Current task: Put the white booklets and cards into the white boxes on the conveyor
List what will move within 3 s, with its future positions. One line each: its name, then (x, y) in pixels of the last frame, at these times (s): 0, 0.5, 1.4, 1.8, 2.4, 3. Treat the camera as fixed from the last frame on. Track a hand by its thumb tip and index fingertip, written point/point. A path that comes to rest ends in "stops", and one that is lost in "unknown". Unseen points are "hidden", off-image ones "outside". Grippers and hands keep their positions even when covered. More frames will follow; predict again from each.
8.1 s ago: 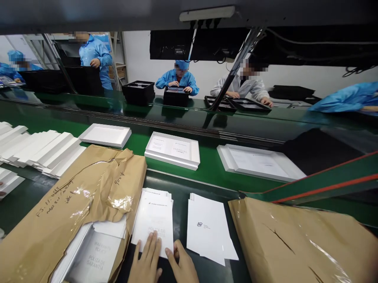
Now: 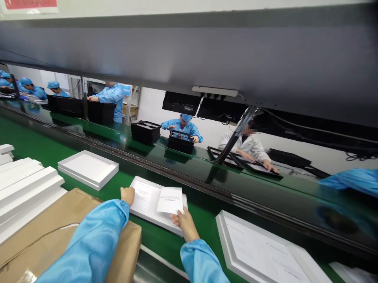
white warranty policy card: (142, 196) (147, 195) (165, 225) stops
white manual booklet: (170, 200) (172, 206) (193, 235) stops
left hand: (135, 193)/(132, 193) (140, 199)/(137, 196) outside outside unknown
right hand: (179, 210)/(177, 206) (181, 222)/(182, 218) unknown

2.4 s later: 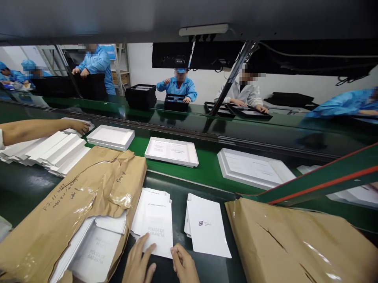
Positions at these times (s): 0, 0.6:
white warranty policy card: (155, 225) (155, 234)
left hand: (148, 260)/(154, 245) (144, 247)/(141, 248)
right hand: (172, 246)/(174, 260) (204, 265)/(201, 269)

